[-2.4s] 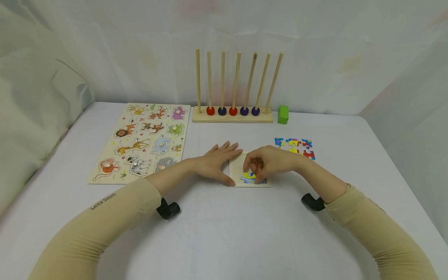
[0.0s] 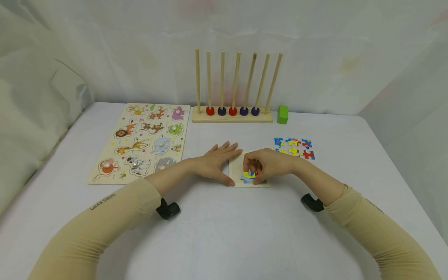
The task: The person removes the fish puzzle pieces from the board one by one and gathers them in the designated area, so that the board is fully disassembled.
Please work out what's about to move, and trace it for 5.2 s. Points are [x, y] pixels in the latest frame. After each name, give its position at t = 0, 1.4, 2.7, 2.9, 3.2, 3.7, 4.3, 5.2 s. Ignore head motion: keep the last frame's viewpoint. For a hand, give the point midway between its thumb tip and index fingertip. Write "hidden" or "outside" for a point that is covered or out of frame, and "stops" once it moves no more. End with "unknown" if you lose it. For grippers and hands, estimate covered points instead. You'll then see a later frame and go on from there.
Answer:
yellow and blue jigsaw piece: [249, 176] [283, 155] [299, 165] stops
right hand: [245, 179] [279, 153] [294, 163] [295, 163] [294, 163] [293, 158] [273, 158] [255, 174]

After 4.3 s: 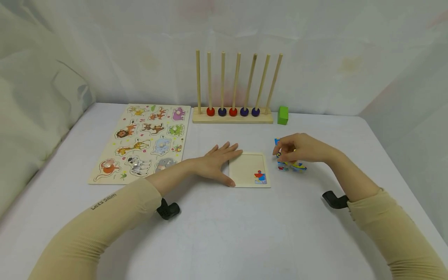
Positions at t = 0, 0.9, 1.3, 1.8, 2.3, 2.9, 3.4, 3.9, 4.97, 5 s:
red and blue jigsaw piece: [260, 177] [260, 177] [260, 177] [260, 177] [260, 177] [260, 177] [260, 177] [270, 166] [306, 159] [307, 159]
right hand: [273, 159] [255, 175] [254, 177] [255, 178] [255, 180] [256, 179] [255, 175] [265, 166] [301, 159] [302, 159]

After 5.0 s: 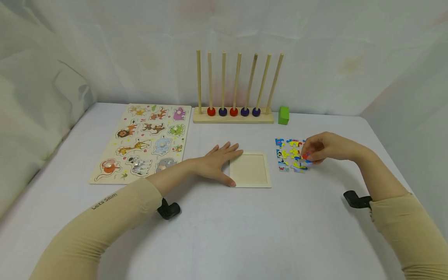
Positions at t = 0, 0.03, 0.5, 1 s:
red and blue jigsaw piece: [307, 159] [307, 159] [313, 165] [314, 166]
right hand: [302, 159] [303, 159] [309, 164] [309, 165]

